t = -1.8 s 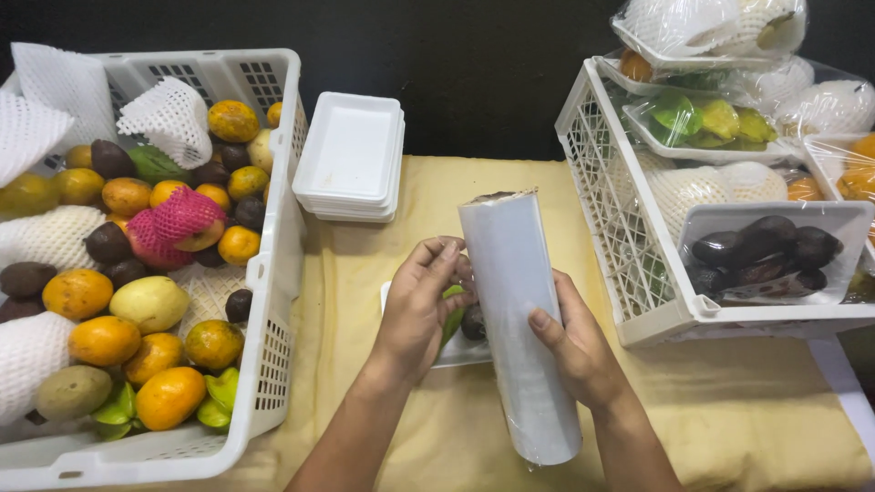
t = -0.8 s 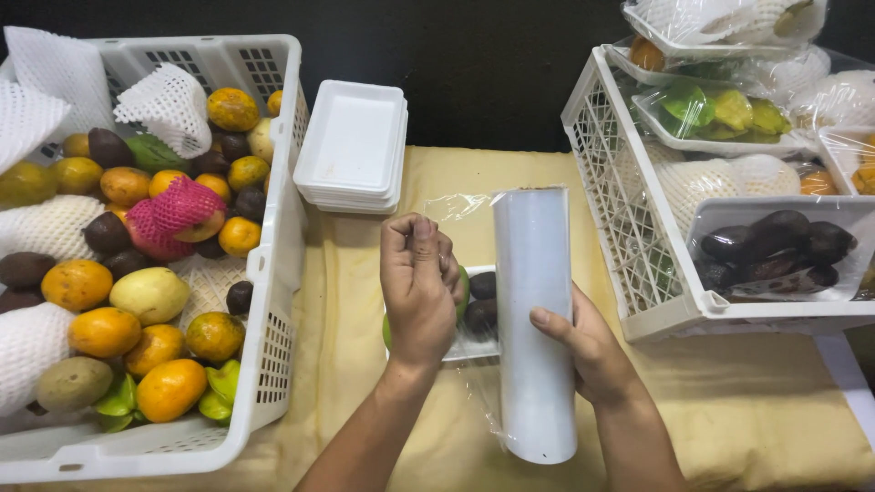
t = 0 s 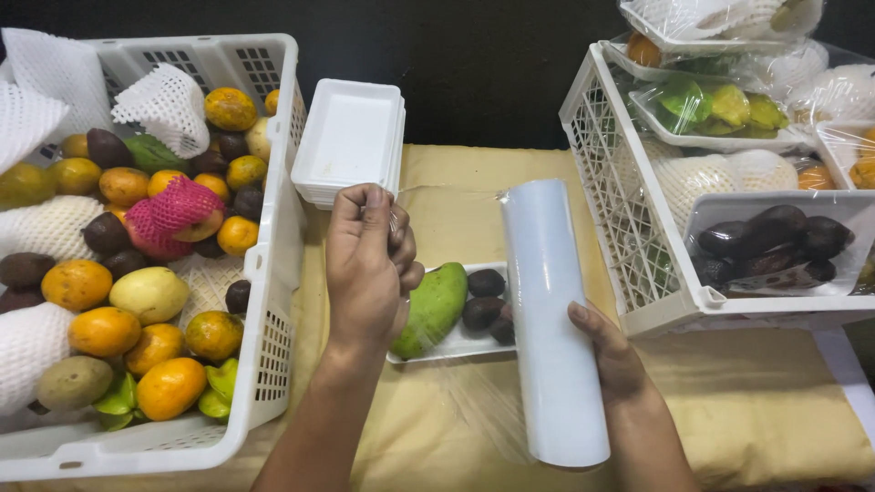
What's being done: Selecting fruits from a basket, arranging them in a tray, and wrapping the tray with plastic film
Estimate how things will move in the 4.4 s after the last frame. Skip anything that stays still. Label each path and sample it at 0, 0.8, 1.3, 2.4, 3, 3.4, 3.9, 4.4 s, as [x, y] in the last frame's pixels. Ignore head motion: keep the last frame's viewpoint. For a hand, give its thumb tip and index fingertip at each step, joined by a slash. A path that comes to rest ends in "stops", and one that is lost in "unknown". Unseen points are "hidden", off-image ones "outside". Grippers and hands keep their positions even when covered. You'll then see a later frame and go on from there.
roll of clear plastic film: [555, 323] [567, 326] [574, 321] [574, 312] [583, 320] [582, 320] [589, 320] [590, 318]
left hand: [375, 189]/[383, 206] [311, 194]/[323, 204] [256, 176]/[262, 195] [194, 167]/[190, 187] [246, 182]/[194, 154] [364, 292]/[352, 263] [371, 274]/[382, 258] [341, 242]/[345, 232]
right hand: [571, 308]/[535, 291] [566, 306]/[545, 290] [590, 297]/[553, 304] [576, 292]/[560, 277] [584, 297]/[570, 280] [581, 291]/[571, 286] [592, 293]/[578, 281] [593, 293]/[579, 273]

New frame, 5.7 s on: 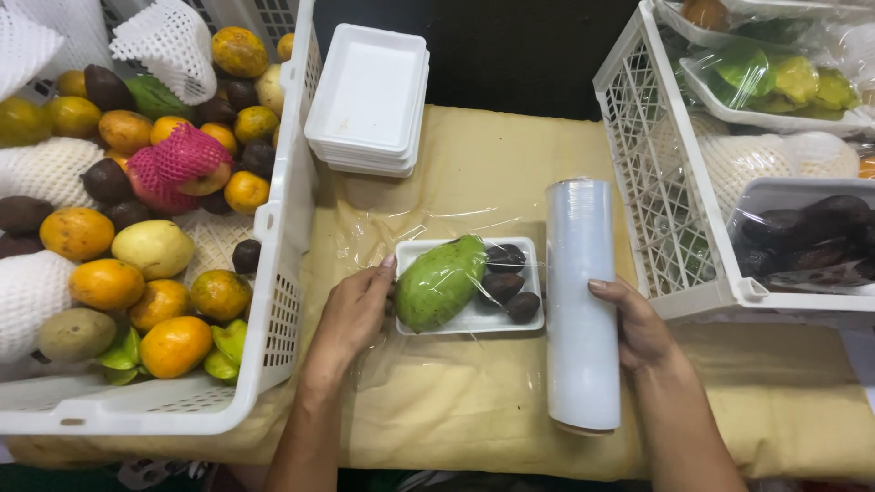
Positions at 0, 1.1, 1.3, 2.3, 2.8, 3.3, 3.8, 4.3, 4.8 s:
roll of clear plastic film: [582, 305] [635, 298] [632, 301] [587, 292] [574, 290] [527, 314] stops
white foam tray with a green mango and dark fruits: [469, 286] [490, 256] [488, 267] [472, 261] [493, 246] [532, 253] [553, 264] [571, 273] [577, 267]
left hand: [398, 257]/[406, 288] [412, 238]/[413, 242] [419, 247]/[408, 256] [394, 278]/[417, 245] [409, 268]/[437, 227] [449, 261]/[479, 233] [480, 263]/[490, 237] [515, 240]/[528, 232] [494, 304]/[468, 282]
right hand: [586, 283]/[565, 271] [664, 282]/[614, 261] [659, 280]/[608, 258] [592, 249]/[572, 239] [593, 258]/[599, 230] [693, 226]/[573, 263] [692, 224]/[597, 227] [698, 248]/[638, 250] [699, 256]/[637, 247]

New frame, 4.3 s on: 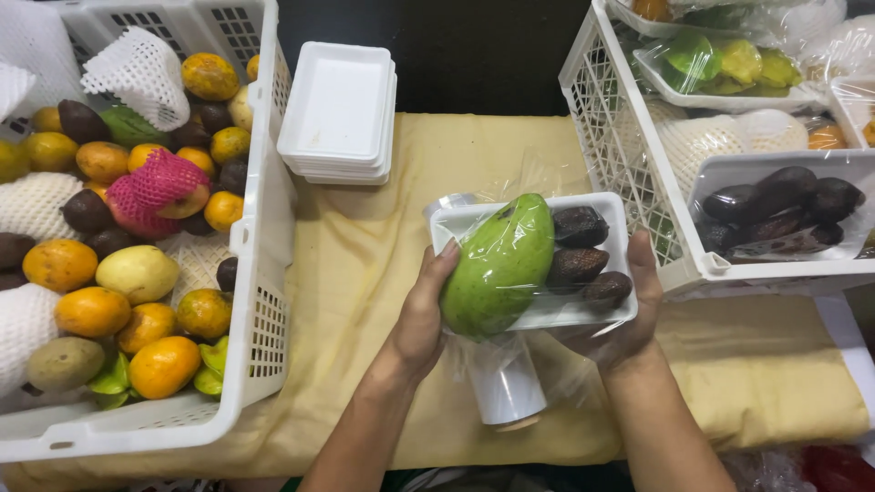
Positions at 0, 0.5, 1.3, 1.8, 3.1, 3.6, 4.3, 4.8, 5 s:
roll of clear plastic film: [484, 309] [484, 309] [403, 296] [371, 300] [394, 311] [399, 303] [394, 301] [393, 308] [400, 313]
white foam tray with a green mango and dark fruits: [533, 264] [544, 258] [593, 258] [554, 279] [530, 283] stops
left hand: [468, 236]/[487, 228] [467, 300]/[444, 282] [402, 269]/[423, 269] [374, 277]/[391, 271] [398, 235]/[399, 223] [404, 214]/[427, 207] [395, 215]/[431, 204] [400, 223]/[410, 197] [411, 227]/[390, 205]
right hand: [645, 229]/[589, 236] [652, 237]/[595, 234] [693, 245]/[649, 221] [618, 265]/[582, 263] [459, 219]/[447, 207] [449, 224]/[448, 224] [453, 212]/[456, 223] [458, 206]/[453, 216] [449, 219]/[446, 222]

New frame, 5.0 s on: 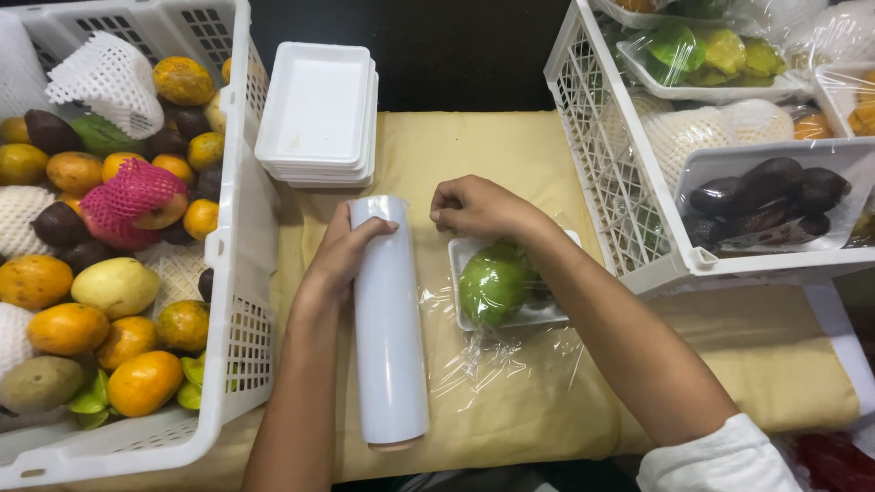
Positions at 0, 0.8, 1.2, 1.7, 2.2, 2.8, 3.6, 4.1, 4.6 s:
roll of clear plastic film: [388, 320] [377, 321] [377, 319] [377, 317] [380, 317] [366, 320] [349, 387] [286, 395] [166, 411]
stack of empty white foam trays: [317, 113] [334, 108] stops
left hand: [398, 230]/[377, 207] [418, 224]/[424, 225] [424, 232]/[421, 225] [411, 242]/[412, 234] [406, 238]/[413, 242] [398, 271]/[339, 245] [390, 392]/[312, 302] unknown
right hand: [437, 220]/[434, 222] [436, 224]/[433, 225] [435, 248]/[441, 235] [451, 256]/[446, 253] [452, 268]/[444, 271] [442, 287]/[434, 259] [444, 296]/[430, 256] [442, 298]/[430, 256] [431, 316]/[413, 283]

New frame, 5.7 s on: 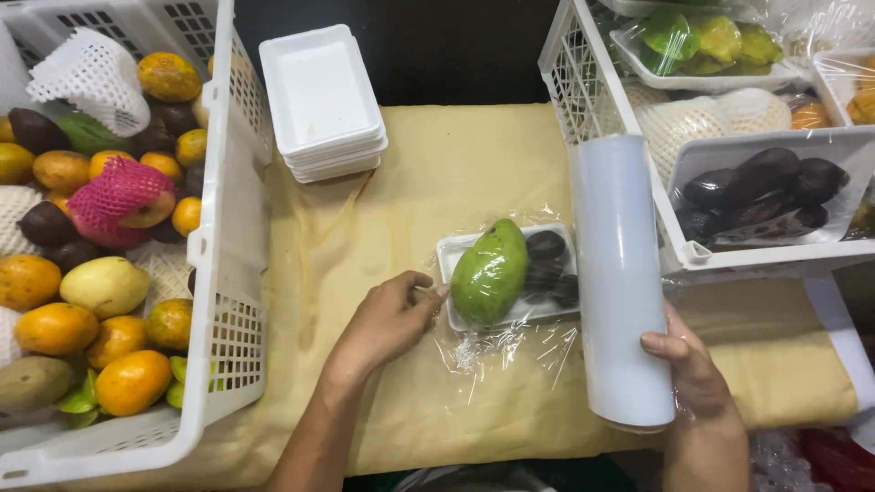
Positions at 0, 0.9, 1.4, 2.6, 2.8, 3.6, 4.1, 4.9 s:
roll of clear plastic film: [622, 283] [596, 299] [598, 310] [564, 235] [561, 236] [578, 232] stops
white foam tray with a green mango and dark fruits: [510, 275] [512, 280] [499, 275] [394, 251] [402, 265] [456, 254] [449, 230] [411, 245]
left hand: [445, 286]/[435, 287] [488, 307]/[448, 285] [471, 308]/[435, 254] [327, 285]/[345, 231] [336, 295]/[360, 234] [269, 258]/[371, 229] [421, 329]/[444, 269] [390, 322]/[395, 273]
right hand: [648, 338]/[625, 282] [621, 357]/[605, 306] [625, 385]/[609, 298] [531, 258]/[596, 213] [535, 262]/[596, 202] [528, 284]/[500, 241] [474, 291]/[480, 246] [485, 287]/[494, 270]

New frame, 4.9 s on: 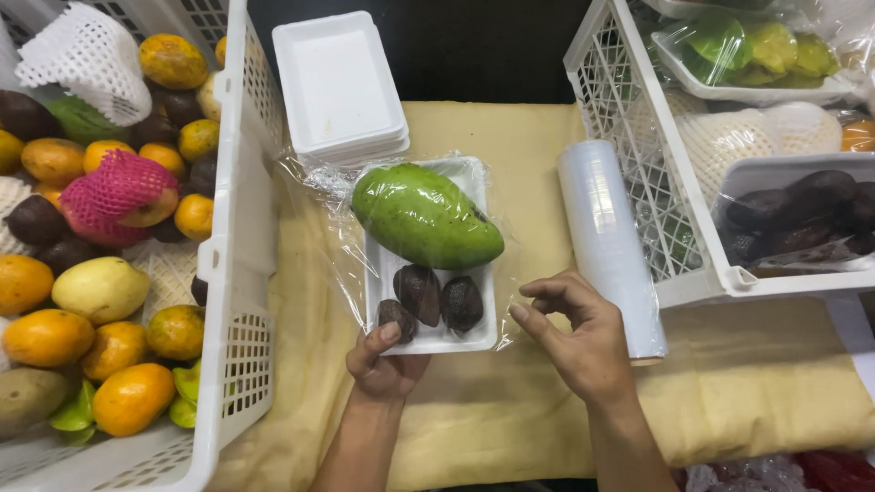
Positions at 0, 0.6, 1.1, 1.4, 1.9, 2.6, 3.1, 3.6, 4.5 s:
white foam tray with a green mango and dark fruits: [431, 256] [431, 258] [430, 256] [432, 258] [434, 260] [430, 257] [440, 265] [439, 263] [446, 271]
left hand: [405, 336]/[411, 283] [407, 340]/[412, 286] [406, 336]/[409, 282] [409, 337]/[411, 285] [409, 335]/[416, 296] [406, 335]/[409, 285] [417, 346]/[422, 290] [404, 336]/[427, 309] [419, 347]/[439, 301]
right hand: [516, 310]/[525, 291] [520, 305]/[522, 305] [512, 306]/[520, 289] [528, 304]/[529, 298] [562, 329]/[570, 294] [530, 339]/[533, 303] [568, 307]/[554, 236] [593, 357]/[603, 266] [604, 269]/[605, 207]

